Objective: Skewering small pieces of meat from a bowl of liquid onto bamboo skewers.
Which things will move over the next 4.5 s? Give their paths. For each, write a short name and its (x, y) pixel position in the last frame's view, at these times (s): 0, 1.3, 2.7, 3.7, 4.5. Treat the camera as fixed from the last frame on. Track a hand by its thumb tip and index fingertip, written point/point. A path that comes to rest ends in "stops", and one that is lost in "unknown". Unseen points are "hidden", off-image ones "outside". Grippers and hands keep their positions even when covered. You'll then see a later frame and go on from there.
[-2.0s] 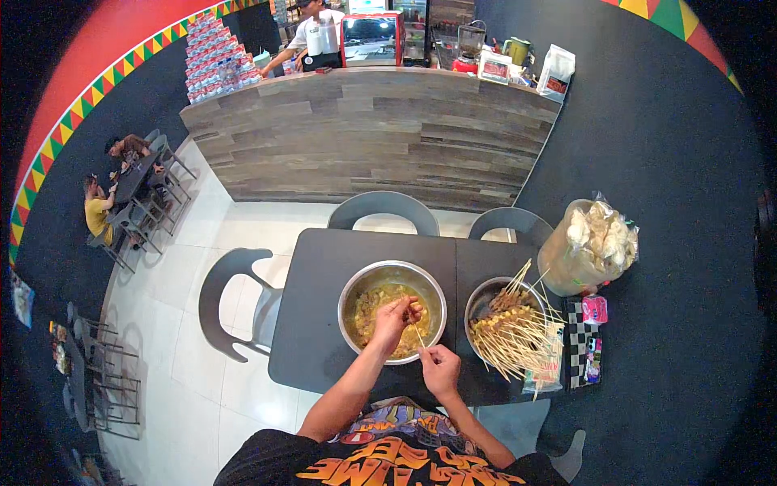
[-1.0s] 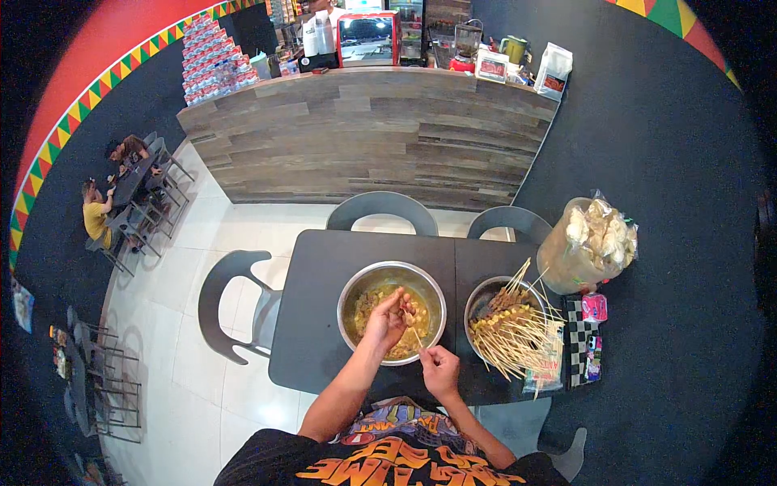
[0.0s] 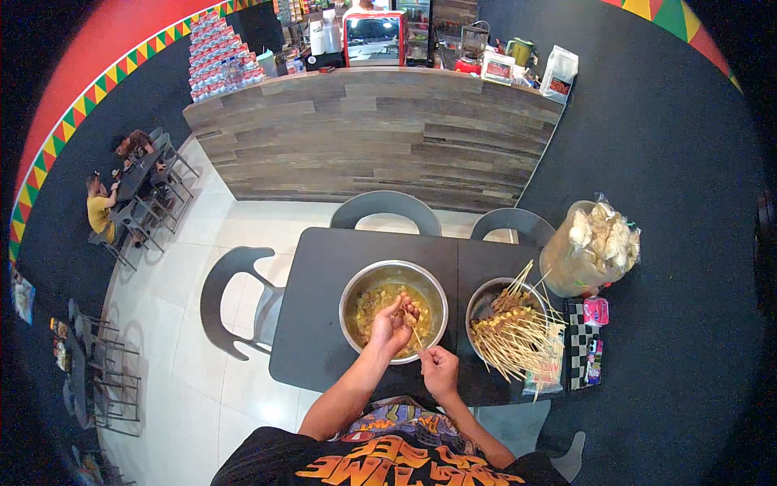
left hand: (398, 298)/(405, 294) (398, 303)/(406, 299) (407, 301)/(415, 303) (409, 306)/(417, 310) (411, 309)/(418, 312)

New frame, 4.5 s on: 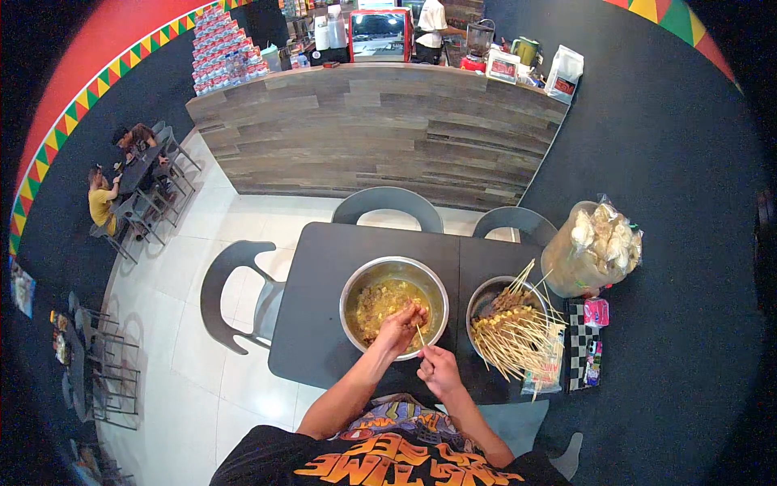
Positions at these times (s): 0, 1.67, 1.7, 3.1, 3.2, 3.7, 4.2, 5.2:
bamboo skewer: (422, 340) (409, 322) (408, 323) (406, 336) (407, 333) (407, 334) (406, 333) (408, 328)
brownish piece of marinated meat: (418, 320) (399, 295) (398, 296) (402, 317) stops
left hand: (411, 305)/(419, 308) (393, 286)/(403, 288) (393, 287)/(403, 288) (398, 302)/(404, 304) (398, 302)/(404, 303) (396, 303)/(403, 303) (395, 301)/(403, 302) (397, 290)/(401, 288)
right hand: (427, 348)/(423, 356) (415, 336)/(410, 344) (415, 336)/(409, 345) (412, 345)/(407, 352) (412, 345)/(409, 351) (414, 342)/(409, 349) stops

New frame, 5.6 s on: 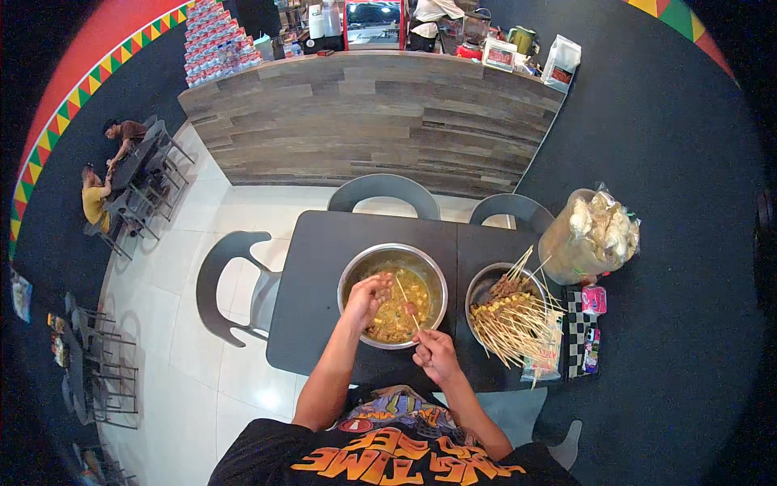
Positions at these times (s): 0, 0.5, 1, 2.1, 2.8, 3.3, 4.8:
bamboo skewer: (410, 311) (419, 312) (420, 309) (414, 320) (564, 287) (568, 293) hidden
left hand: (381, 276)/(388, 274) (408, 290)/(410, 282) (401, 287)/(408, 282) (408, 297)/(411, 297) (388, 316)/(386, 313) (388, 318)/(382, 318) (390, 307)/(388, 306)
right hand: (423, 331)/(418, 341) (430, 333)/(426, 341) (434, 331)/(430, 340) (420, 331)/(416, 340) (568, 307)/(569, 305) (570, 301)/(570, 297) (526, 410)/(527, 407)

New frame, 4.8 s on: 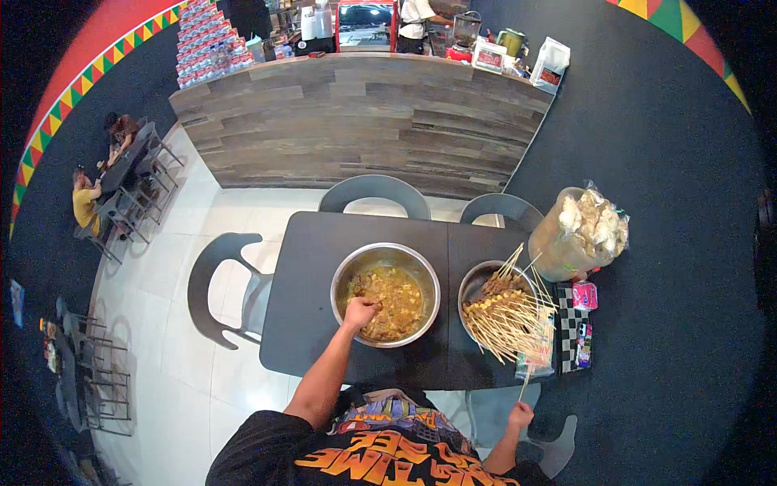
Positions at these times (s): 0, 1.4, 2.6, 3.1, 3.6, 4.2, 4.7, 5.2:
bamboo skewer: (527, 377) (443, 341) (419, 332) (418, 331) (420, 331) (423, 327) stops
yellowish piece of marinated meat: (375, 305) (396, 300) (403, 294) (404, 299) (413, 301) (412, 292) (405, 285) (410, 291)
left hand: (381, 307)/(379, 306) (392, 292)/(398, 287) (397, 290)/(404, 289) (400, 293)/(407, 292) (406, 295)/(414, 295) (405, 293)/(410, 290) stops
right hand: (521, 406)/(522, 403) (444, 325)/(433, 323) (419, 333)/(413, 337) (419, 332)/(412, 338) (418, 330)/(415, 332) (423, 331)/(422, 330) stops

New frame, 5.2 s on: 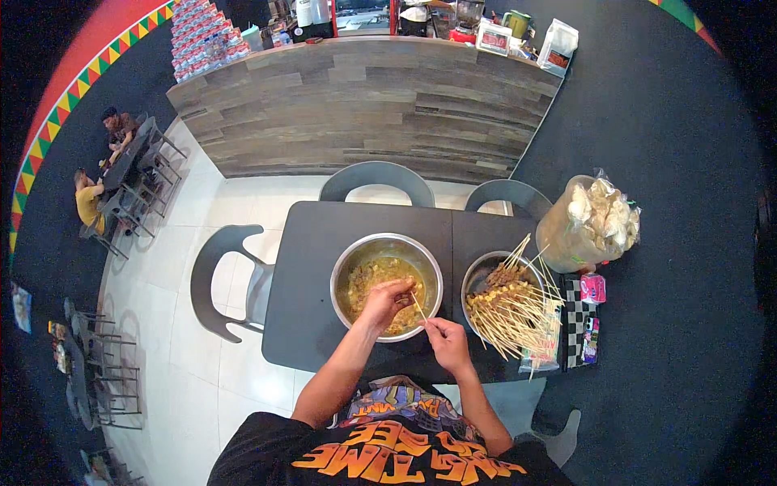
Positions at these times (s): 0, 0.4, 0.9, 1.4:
bamboo skewer: (426, 320) (423, 316) (415, 303) (412, 310)

